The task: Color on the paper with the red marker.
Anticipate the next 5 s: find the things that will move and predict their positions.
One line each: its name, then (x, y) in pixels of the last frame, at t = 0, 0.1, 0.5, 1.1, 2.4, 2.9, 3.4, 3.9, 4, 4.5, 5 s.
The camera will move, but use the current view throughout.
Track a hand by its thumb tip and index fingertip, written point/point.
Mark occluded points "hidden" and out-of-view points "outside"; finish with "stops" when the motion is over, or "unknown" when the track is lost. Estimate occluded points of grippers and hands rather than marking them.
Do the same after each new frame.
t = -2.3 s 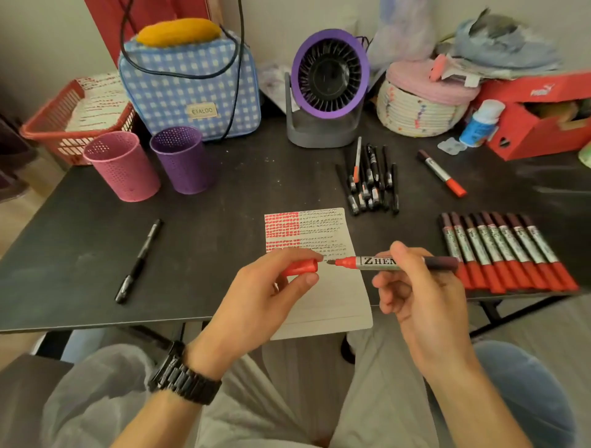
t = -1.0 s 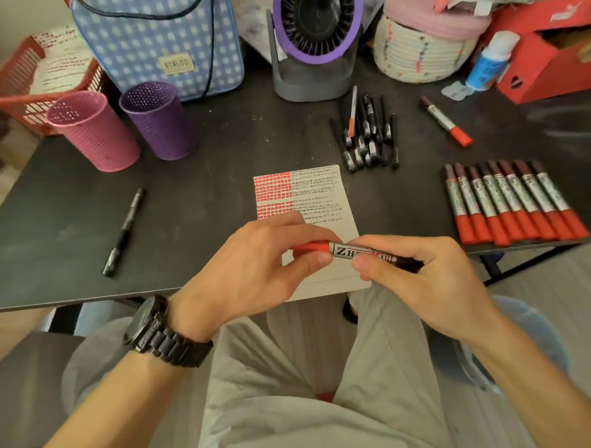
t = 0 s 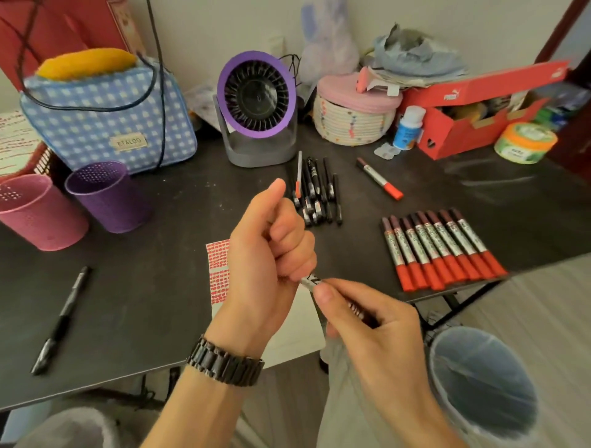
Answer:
red marker: (323, 291) (331, 282) (359, 269) (351, 307) (508, 230) (489, 238) (482, 229) (474, 219) (474, 219) hidden hidden
red marker: (380, 179) (380, 179) (380, 179) (380, 179) (380, 179) (380, 179) (380, 179) (378, 175) (378, 176) (280, 254) (272, 324)
left hand: (286, 187)/(277, 239) (305, 196)/(309, 239) (314, 185)/(317, 223) (310, 214)/(290, 255) (388, 264)/(374, 221) (383, 259)/(373, 221) (320, 240)/(327, 205) (208, 260)/(211, 235) (208, 258)/(211, 232) (196, 258)/(188, 228) (213, 297)/(221, 337)
right hand: (321, 287)/(311, 287) (336, 284)/(324, 284) (358, 272)/(350, 262) (344, 300)/(340, 303) (499, 219)/(489, 207) (481, 228)/(477, 222) (475, 212)/(474, 208) (372, 185)/(373, 174) (378, 183)/(375, 180) (281, 262)/(268, 244) (242, 323)/(260, 315)

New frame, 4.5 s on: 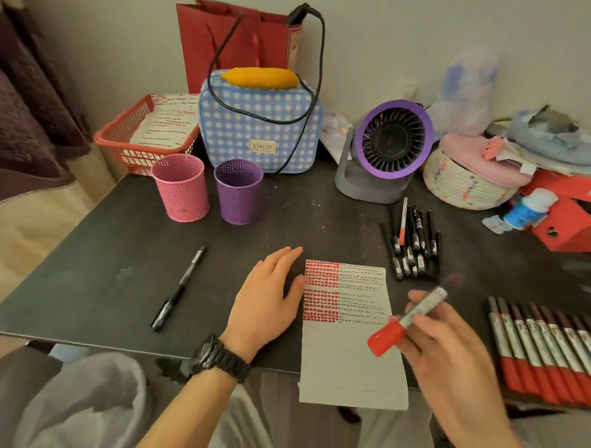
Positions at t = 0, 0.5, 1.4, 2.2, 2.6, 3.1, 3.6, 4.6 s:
red marker: (416, 314) (397, 383) (442, 337) (388, 304) (384, 305) (383, 306) (382, 306) (437, 360)
left hand: (303, 276)/(301, 245) (340, 332)/(328, 369) (270, 294)/(276, 345) (308, 313)/(302, 302) (309, 313)/(297, 308) (310, 312)/(299, 306) (308, 313)/(301, 302) (339, 315)/(347, 317)
right hand: (413, 322)/(405, 300) (370, 371)/(384, 368) (465, 289)/(475, 337) (356, 296)/(360, 313) (350, 298)/(353, 313) (350, 298)/(354, 315) (350, 299)/(353, 315) (447, 346)/(415, 350)

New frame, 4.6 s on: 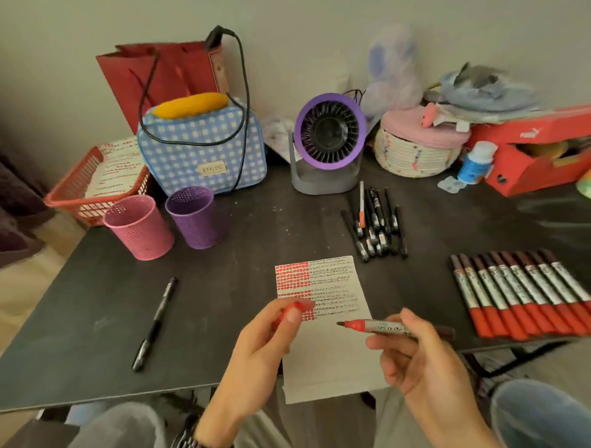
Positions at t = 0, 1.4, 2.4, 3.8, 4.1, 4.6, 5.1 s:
red marker: (395, 328) (383, 357) (344, 366) (436, 328) (479, 311) outside outside
left hand: (295, 310)/(310, 309) (340, 329)/(338, 300) (303, 282)/(323, 269) (397, 341)/(405, 348) (372, 339)/(375, 323) (289, 301)/(288, 279) (291, 301)/(290, 278)
right hand: (401, 313)/(375, 324) (390, 368)/(384, 350) (364, 375)/(330, 401) (434, 309)/(420, 301) (465, 303)/(471, 287) (589, 281)/outside (585, 282)/(589, 282)

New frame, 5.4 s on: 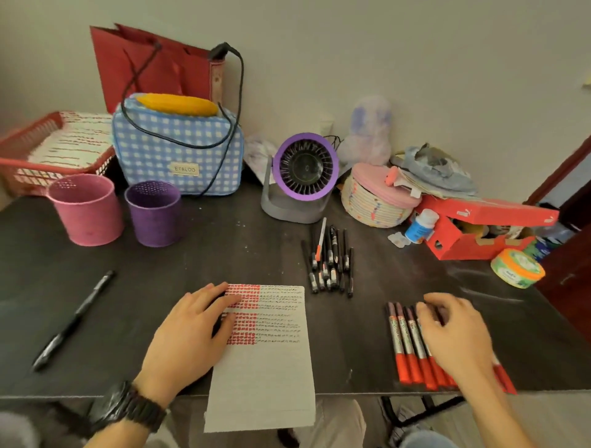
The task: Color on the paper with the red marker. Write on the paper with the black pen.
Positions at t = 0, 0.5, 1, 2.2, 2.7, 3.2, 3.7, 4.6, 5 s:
gray pen with orange cap: (320, 239) (319, 236) (310, 245) (313, 316) (308, 301) (307, 303) (309, 306) (307, 307) (340, 297)
left hand: (234, 316)/(240, 291) (234, 306)/(239, 286) (229, 299)/(236, 285) (253, 326)/(245, 322) (240, 318)/(232, 311) (239, 322)/(231, 299) (240, 322)/(231, 298) (241, 322)/(230, 305) (237, 313)/(235, 300)
right hand: (418, 307)/(420, 301) (310, 234)/(330, 241) (310, 259)/(305, 275) (299, 304)/(293, 312) (280, 294)/(274, 305) (266, 296)/(274, 317) (274, 307)/(279, 324) (272, 307)/(278, 324) (321, 273)/(316, 287)

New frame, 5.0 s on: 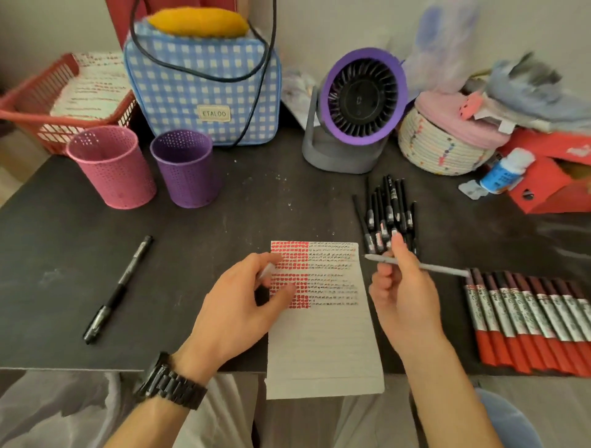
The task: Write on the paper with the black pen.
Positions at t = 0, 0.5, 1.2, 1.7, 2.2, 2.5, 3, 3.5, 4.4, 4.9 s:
gray pen with orange cap: (416, 265) (465, 300) (484, 324) (488, 348) (558, 394) outside outside (490, 428) hidden hidden
left hand: (293, 284)/(288, 267) (394, 276)/(404, 268) (421, 318)/(433, 298) (453, 347)/(477, 333) (586, 364)/outside outside outside outside (342, 276)/(352, 265) (274, 288)/(280, 263)
right hand: (393, 235)/(388, 253) (464, 287)/(453, 287) (476, 303)/(479, 320) (499, 328)/(456, 334) outside/(583, 444) outside outside outside (470, 325)/(475, 305) (364, 230)/(373, 230)

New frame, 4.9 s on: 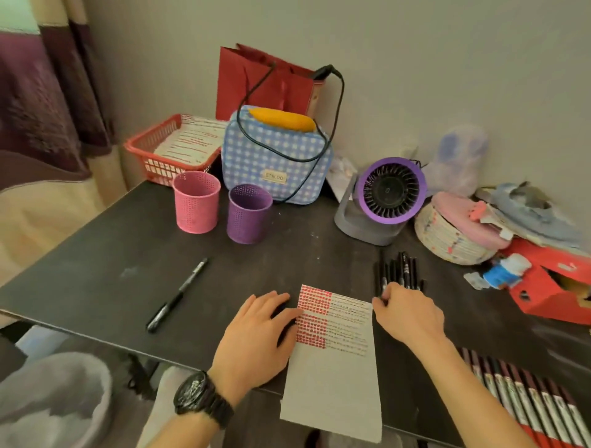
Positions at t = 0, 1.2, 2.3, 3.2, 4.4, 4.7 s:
black pen: (378, 286) (387, 389) (377, 326) (371, 331) (399, 333) (391, 334)
left hand: (297, 324)/(303, 305) (338, 360)/(322, 390) (304, 339)/(298, 325) (305, 339)/(288, 327) (304, 343)/(293, 329) (308, 324)/(304, 324)
right hand: (375, 294)/(382, 296) (346, 376)/(343, 368) (344, 306)/(349, 333) (342, 323)/(346, 340) (377, 305)/(372, 329) (384, 325)/(362, 312)

